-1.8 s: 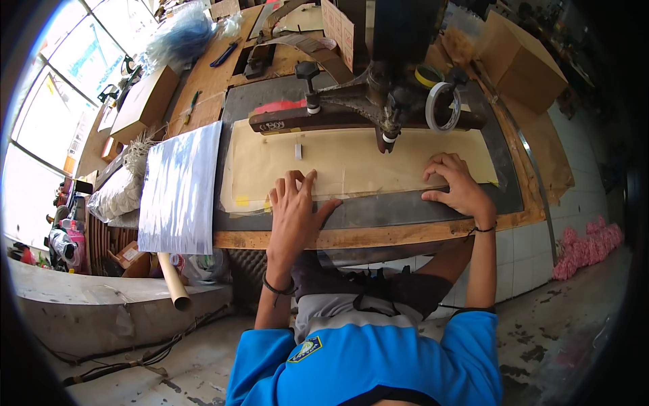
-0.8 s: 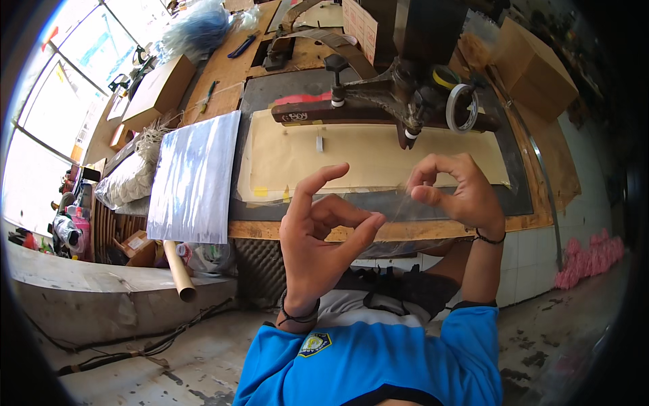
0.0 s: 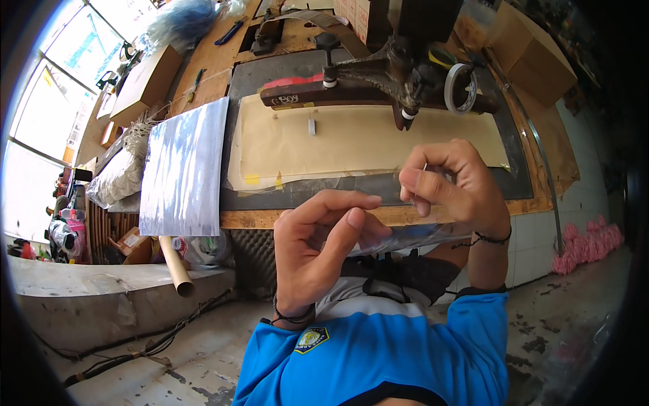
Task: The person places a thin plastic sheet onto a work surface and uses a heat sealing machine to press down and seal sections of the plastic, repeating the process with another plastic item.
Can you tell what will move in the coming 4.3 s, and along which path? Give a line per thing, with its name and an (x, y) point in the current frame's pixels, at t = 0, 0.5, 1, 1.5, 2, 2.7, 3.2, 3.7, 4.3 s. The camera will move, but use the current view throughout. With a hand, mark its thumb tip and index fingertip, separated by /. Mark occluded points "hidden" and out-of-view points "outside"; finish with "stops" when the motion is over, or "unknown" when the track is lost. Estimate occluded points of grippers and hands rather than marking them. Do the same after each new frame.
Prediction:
clear plastic sheet: (404, 225) (400, 233) (400, 232) (400, 229) (401, 231) (404, 232) (391, 204) (410, 192) (430, 205)
left hand: (359, 209)/(373, 202) (360, 210)/(373, 208) (364, 208)/(373, 210) (365, 206)/(373, 207) (365, 211)/(373, 212) (365, 210)/(373, 212) (270, 163)/(284, 161) (287, 149)/(289, 140) (419, 190)/(417, 169)
right hand: (402, 178)/(407, 198) (393, 182)/(404, 213) (393, 185)/(404, 215) (394, 185)/(403, 215) (397, 189)/(403, 218) (407, 195)/(412, 210) (473, 175)/(476, 164) (486, 171)/(493, 131) (460, 183)/(464, 152)

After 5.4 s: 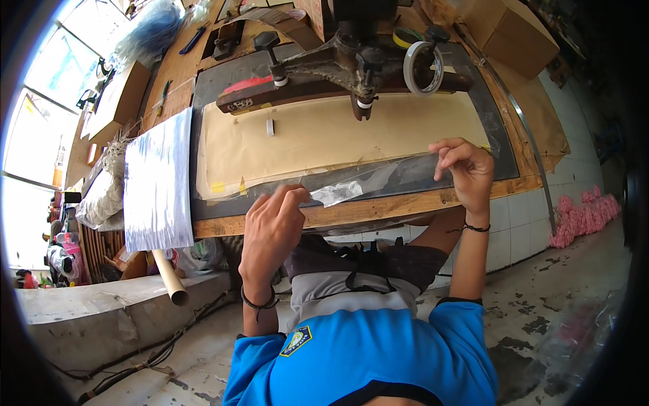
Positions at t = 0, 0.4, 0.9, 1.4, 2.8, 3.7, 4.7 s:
clear plastic sheet: (370, 188) (383, 197) (385, 202) (389, 208) (369, 180) (354, 190) (363, 178)
left hand: (294, 210)/(304, 194) (355, 214)/(358, 196) (375, 201)/(374, 196) (380, 192)/(378, 191) (300, 155)/(293, 133) (310, 174)/(301, 143) (326, 155)/(306, 122)
right hand: (442, 154)/(442, 164) (416, 172)/(421, 179) (398, 182)/(396, 172) (392, 179)/(392, 183) (440, 121)/(435, 135) (366, 173)/(370, 136) (406, 145)/(414, 117)

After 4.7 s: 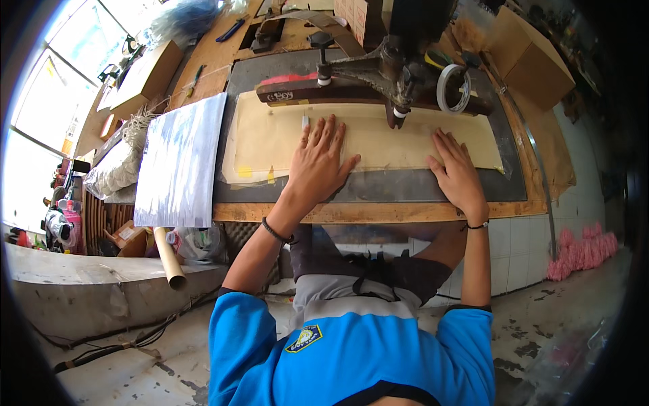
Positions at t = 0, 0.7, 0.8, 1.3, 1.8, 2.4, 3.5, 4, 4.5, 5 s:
clear plastic sheet: (385, 185) (380, 165) (381, 165) (382, 166) (383, 167) (377, 158) (377, 161) (380, 162) (385, 167) (377, 168)
left hand: (355, 158)/(339, 124) (340, 125)/(325, 103) (338, 125)/(323, 103) (337, 126)/(319, 103) (331, 124)/(320, 103) (341, 126)/(343, 101) (334, 123)/(337, 102) (322, 158)/(317, 133) (310, 188)/(310, 168) (313, 194)/(311, 173)
right hand: (428, 159)/(437, 134) (418, 133)/(424, 112) (418, 132)/(423, 111) (416, 133)/(419, 111) (415, 134)/(421, 111) (379, 129)/(380, 106) (401, 130)/(407, 105) (427, 140)/(428, 120) (450, 172)/(446, 163) (450, 177)/(449, 169)

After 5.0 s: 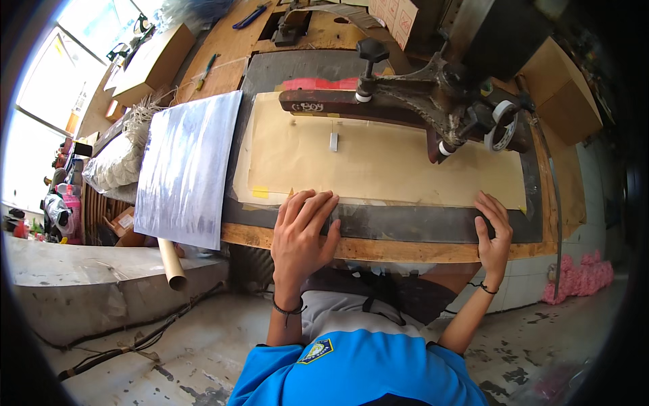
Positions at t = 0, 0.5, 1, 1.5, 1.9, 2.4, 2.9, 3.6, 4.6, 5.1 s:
left hand: (334, 221)/(334, 198) (334, 220)/(336, 197) (332, 220)/(336, 198) (334, 221)/(338, 195) (332, 219)/(336, 195) (329, 220)/(332, 196) (330, 220)/(332, 196) (332, 222)/(335, 198) (331, 225)/(338, 211) (331, 222)/(336, 213)

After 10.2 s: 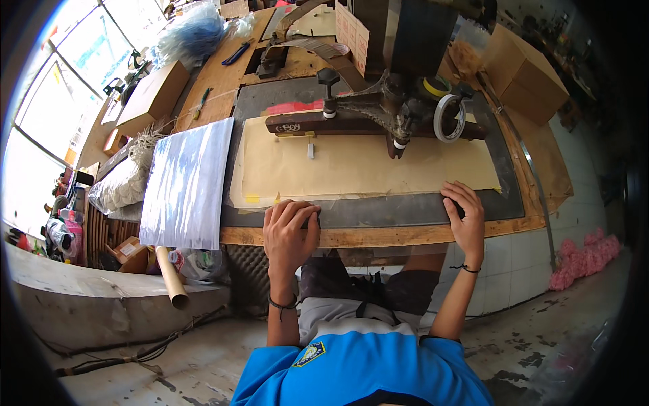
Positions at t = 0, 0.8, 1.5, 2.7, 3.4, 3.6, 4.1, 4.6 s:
clear plastic sheet: (381, 192) (377, 194) (374, 237) (406, 223) stops
left hand: (313, 214)/(316, 209) (316, 219)/(316, 206) (319, 221)/(317, 202) (365, 203)/(375, 183) (379, 203)/(399, 183) (402, 200)/(418, 182) (405, 199)/(420, 182) (419, 197)/(419, 180)
right hand: (446, 199)/(445, 193) (378, 207)/(381, 178) (390, 254)/(392, 217) (383, 247)/(384, 212) (407, 254)/(411, 219) (423, 232)/(430, 202) (424, 235)/(431, 205) (436, 230)/(442, 205)

